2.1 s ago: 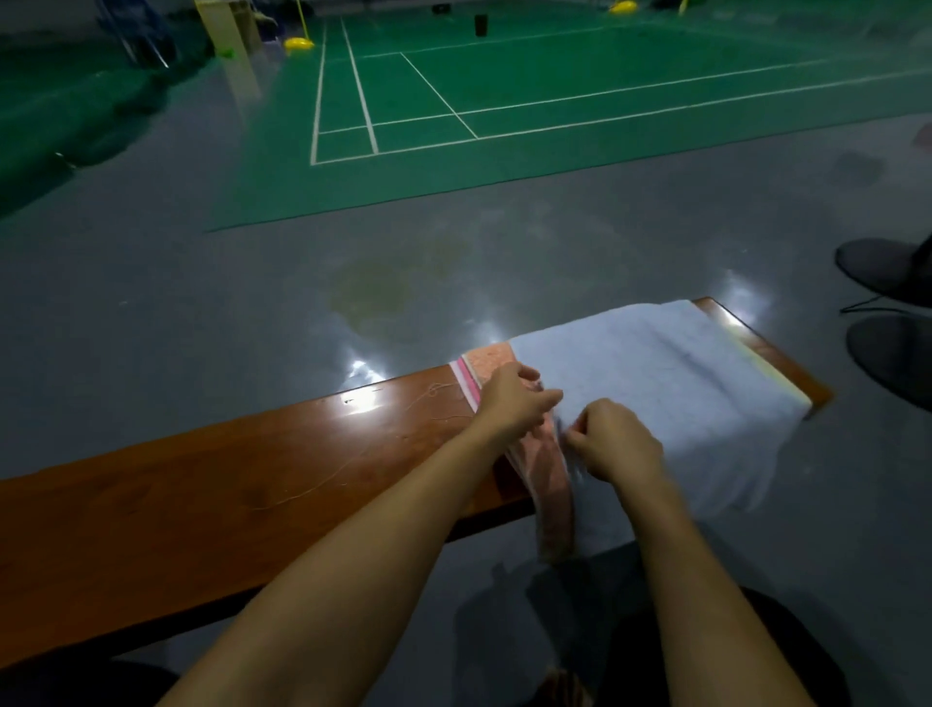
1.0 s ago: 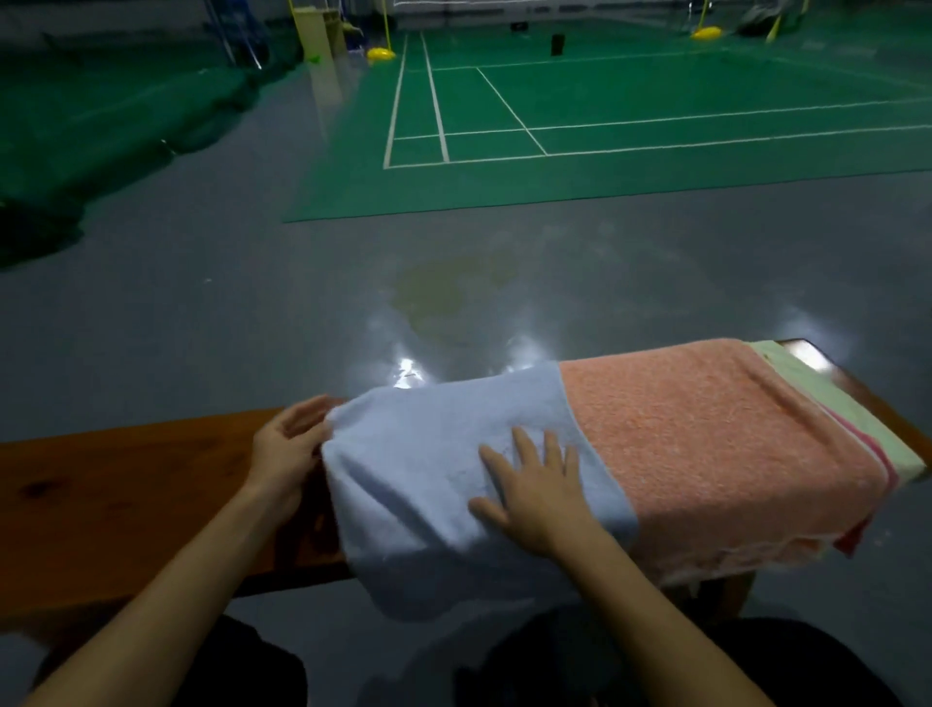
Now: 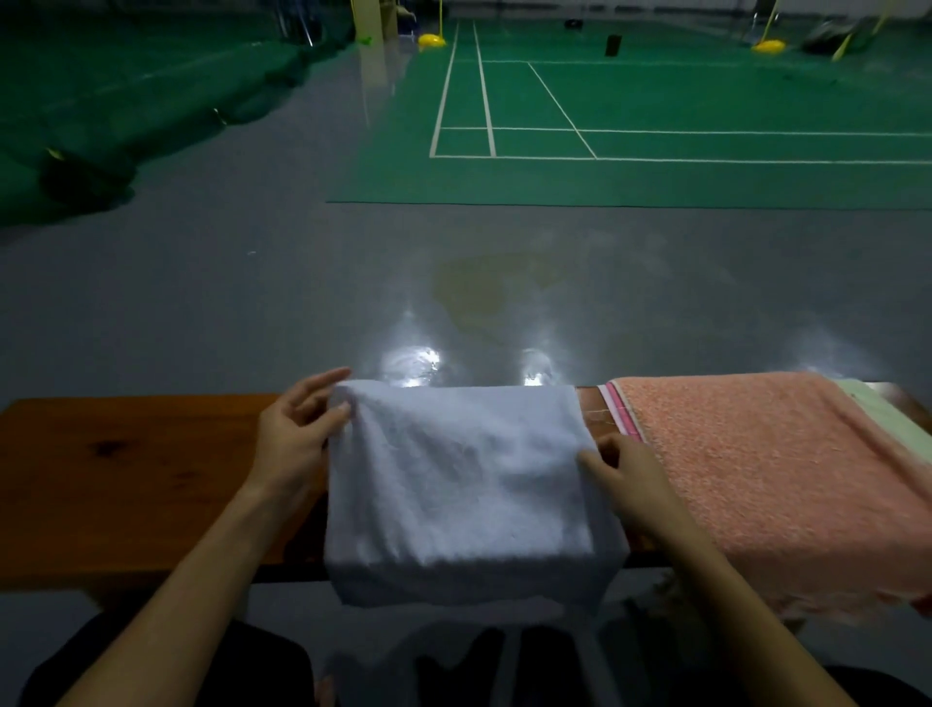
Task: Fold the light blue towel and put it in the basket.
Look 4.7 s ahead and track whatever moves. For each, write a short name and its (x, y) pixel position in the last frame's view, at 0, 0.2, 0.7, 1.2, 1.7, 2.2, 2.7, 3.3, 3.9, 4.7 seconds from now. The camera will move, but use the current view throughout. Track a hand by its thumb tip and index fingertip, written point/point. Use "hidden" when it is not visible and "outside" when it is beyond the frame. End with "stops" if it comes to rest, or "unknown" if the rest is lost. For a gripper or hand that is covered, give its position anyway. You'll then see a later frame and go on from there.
light blue towel: (469, 488) (469, 495) (467, 493) (459, 494) (455, 495) (470, 487) (467, 492) (467, 573) (462, 503) (453, 484)
left hand: (355, 410)/(351, 379) (356, 435)/(353, 407) (359, 453)/(363, 434) (341, 450)/(338, 424) (317, 410)/(313, 404) (321, 367)/(316, 377) (295, 369)/(286, 390) (288, 398)/(275, 436) (331, 367)/(314, 397) (400, 421)/(391, 396)
right hand: (582, 451)/(583, 462) (588, 479)/(599, 428) (572, 460)/(564, 447) (580, 457)/(572, 426) (596, 424)/(596, 397) (623, 383)/(621, 383) (644, 383)/(641, 391) (625, 399)/(625, 428) (558, 362)/(575, 399) (493, 415)/(507, 395)

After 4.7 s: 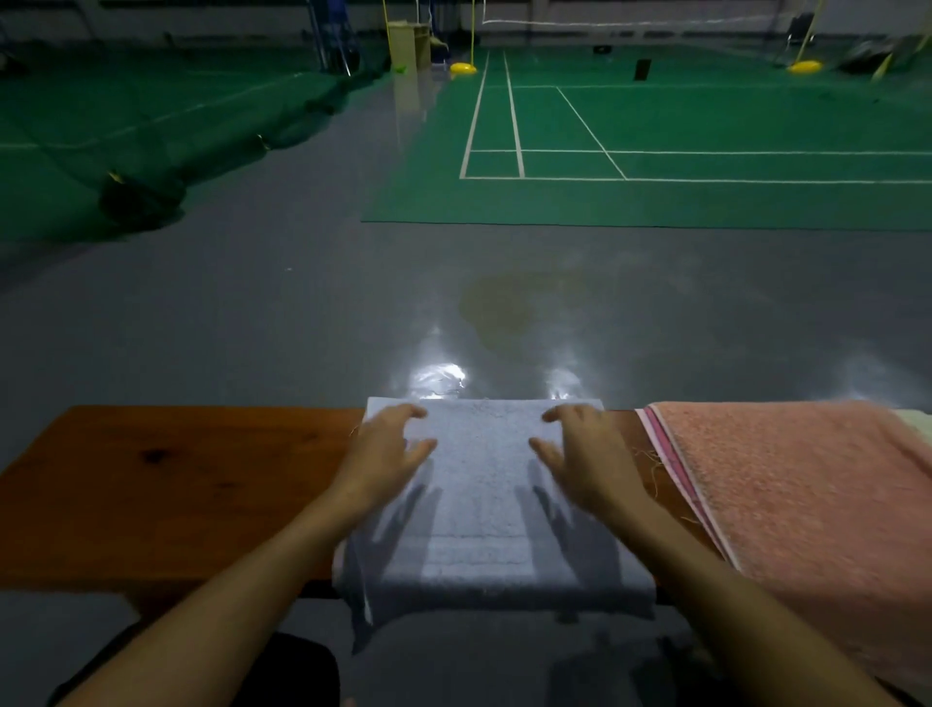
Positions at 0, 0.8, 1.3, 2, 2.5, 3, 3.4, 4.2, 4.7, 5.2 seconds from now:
light blue towel: (488, 507) (487, 513) (489, 510) (473, 504) (472, 512) (458, 517) (458, 517) (457, 510) (489, 469) (524, 455)
left hand: (435, 441)/(426, 415) (421, 519)/(394, 457) (514, 488)/(502, 458) (591, 489)/(599, 453) (548, 482)/(552, 479) (504, 441)/(502, 445) (475, 427)/(464, 433) (455, 422)/(436, 421) (472, 347)/(453, 315) (460, 317)/(458, 319)
right hand: (530, 437)/(543, 418) (548, 506)/(571, 464) (602, 514)/(628, 518) (580, 500)/(568, 467) (573, 536)/(574, 493) (557, 527)/(562, 527) (535, 475)/(540, 468) (545, 431)/(537, 421) (576, 358)/(576, 345) (637, 347)/(614, 346)

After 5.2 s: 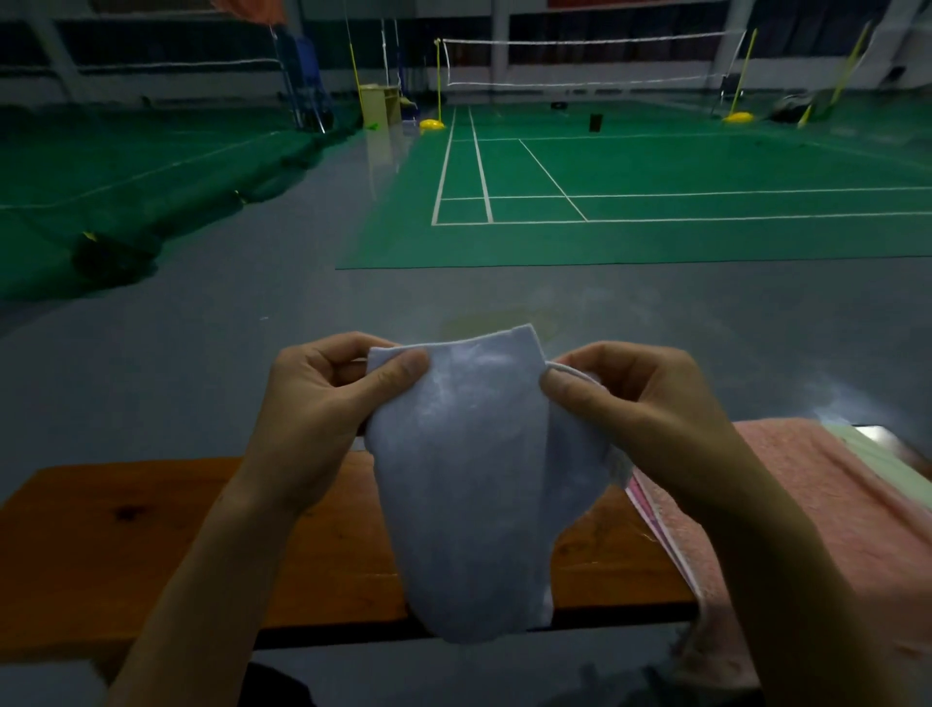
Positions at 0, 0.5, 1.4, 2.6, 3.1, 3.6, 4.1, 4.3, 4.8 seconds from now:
light blue towel: (473, 481) (501, 557) (470, 558) (472, 530) (465, 528) (467, 536) (469, 536) (468, 531) (462, 517)
left hand: (413, 363)/(413, 365) (433, 423)/(423, 424) (426, 417)/(413, 407) (465, 578)/(453, 515) (459, 525)/(444, 473) (425, 563)/(426, 517) (417, 609)/(412, 565) (420, 595)/(407, 564) (411, 568)/(403, 571)
right hand: (558, 382)/(544, 382) (523, 425)/(531, 421) (506, 430)/(513, 407) (471, 576)/(472, 516) (467, 520)/(470, 471) (492, 563)/(494, 539) (494, 604)/(496, 563) (492, 584)/(496, 556) (488, 555)/(496, 551)

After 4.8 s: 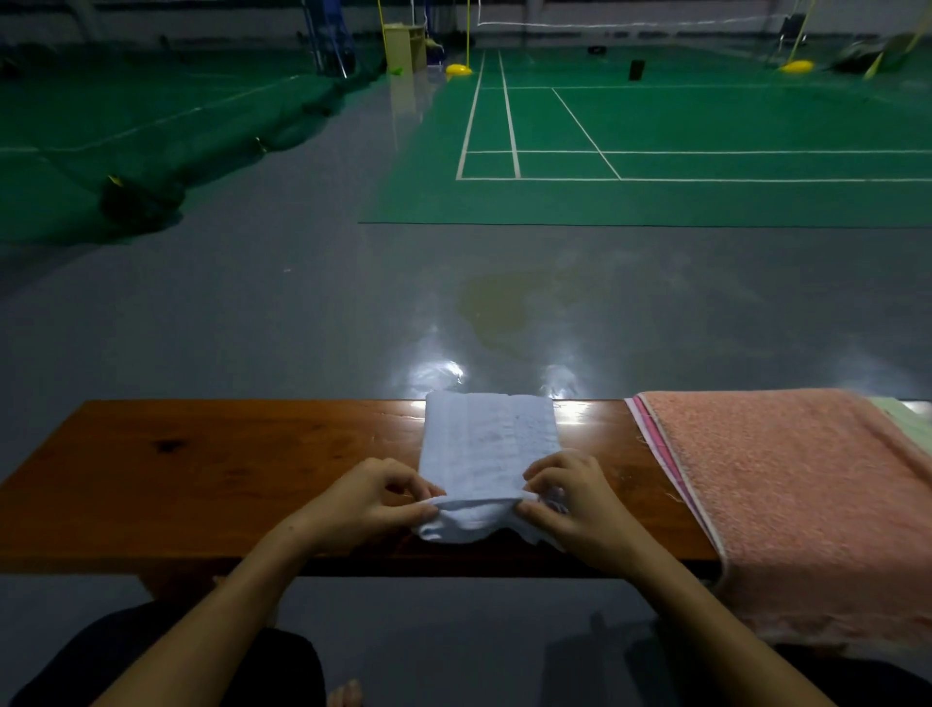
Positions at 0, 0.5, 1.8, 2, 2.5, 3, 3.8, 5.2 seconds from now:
light blue towel: (489, 466) (481, 487) (491, 465) (491, 468) (488, 471) (477, 470) (480, 472) (475, 497)
left hand: (439, 510)/(431, 513) (428, 512)/(421, 512) (433, 404)/(432, 415) (431, 412)/(430, 422) (435, 419)/(425, 405) (470, 471)/(459, 419) (440, 510)/(446, 496) (419, 463)/(406, 480)
right hand: (514, 503)/(521, 500) (524, 505)/(524, 516) (531, 409)/(531, 417) (522, 411)/(526, 424) (533, 420)/(545, 398) (480, 472)/(486, 423) (519, 532)/(505, 487) (524, 465)/(536, 479)

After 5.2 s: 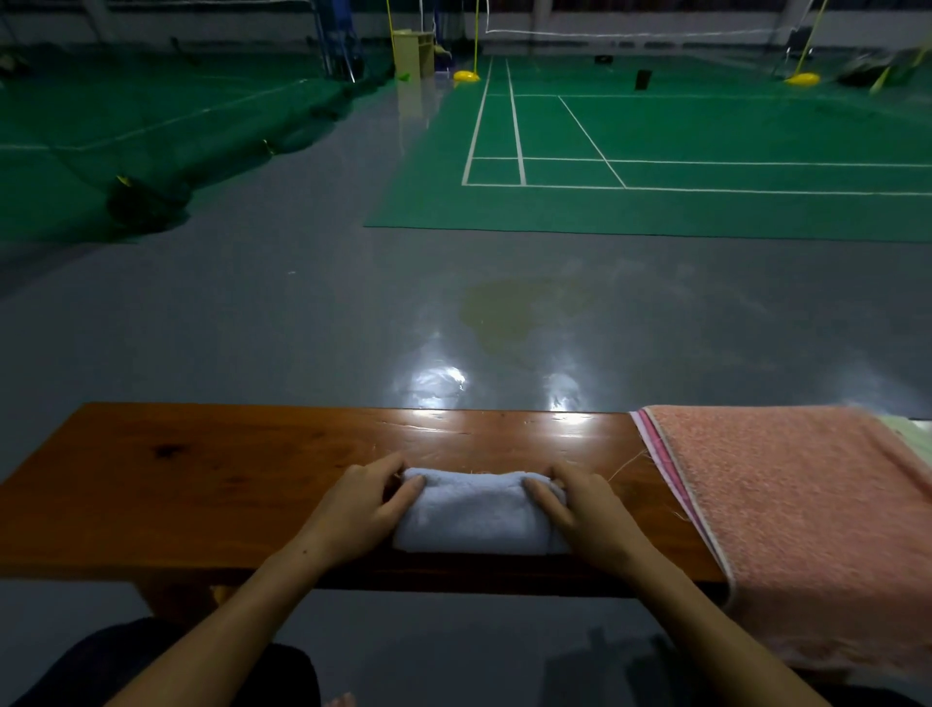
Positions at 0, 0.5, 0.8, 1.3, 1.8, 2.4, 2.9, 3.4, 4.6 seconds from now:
light blue towel: (478, 512) (473, 505) (492, 509) (467, 503) (463, 516) (461, 501) (440, 476) (339, 477) outside
left hand: (421, 475)/(407, 492) (418, 464)/(401, 476) (449, 506)/(454, 469) (457, 497)/(427, 445) (444, 458)/(405, 442) (467, 436)/(457, 436) (426, 405)/(422, 421) (316, 403)/(305, 412) outside
right hand: (528, 479)/(540, 494) (518, 469)/(543, 475) (456, 518)/(456, 469) (483, 503)/(495, 458) (479, 493)/(498, 487) (471, 489)/(493, 472) (443, 482)/(467, 406) (375, 473)/(364, 435) outside

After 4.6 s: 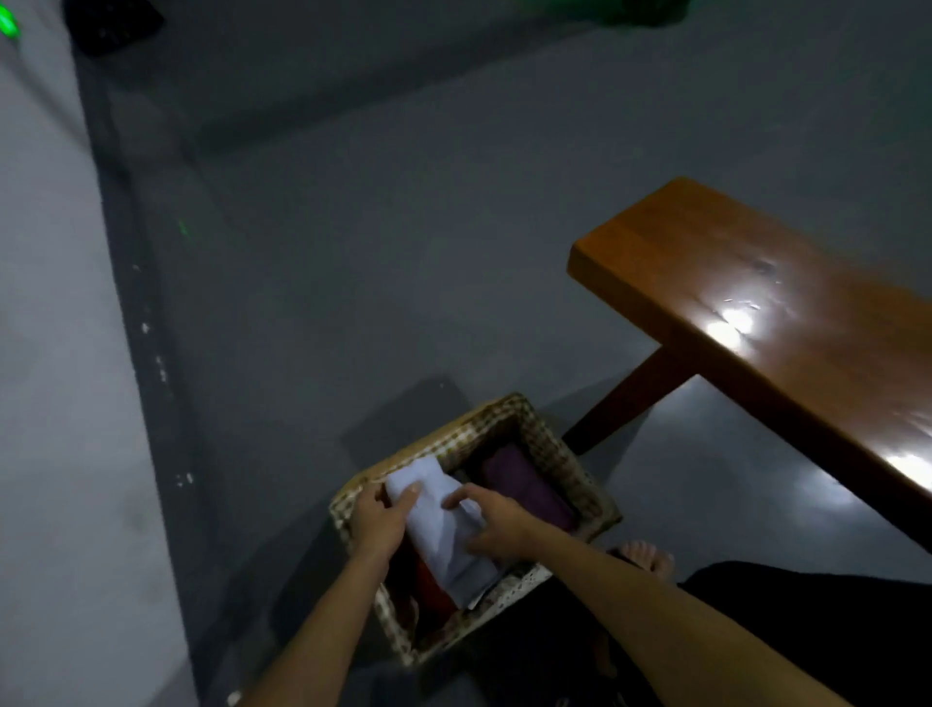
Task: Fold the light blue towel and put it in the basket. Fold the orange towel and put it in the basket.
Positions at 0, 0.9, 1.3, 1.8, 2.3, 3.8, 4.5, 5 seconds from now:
light blue towel: (441, 528) (429, 548) (447, 572) hidden hidden hidden hidden hidden
left hand: (418, 480)/(404, 487) (408, 520)/(384, 534) (439, 476)/(430, 484) (804, 373)/(780, 399) outside outside outside outside
right hand: (471, 541)/(450, 507) (445, 571)/(441, 543) (486, 538)/(483, 518) (809, 487)/(808, 472) outside unknown

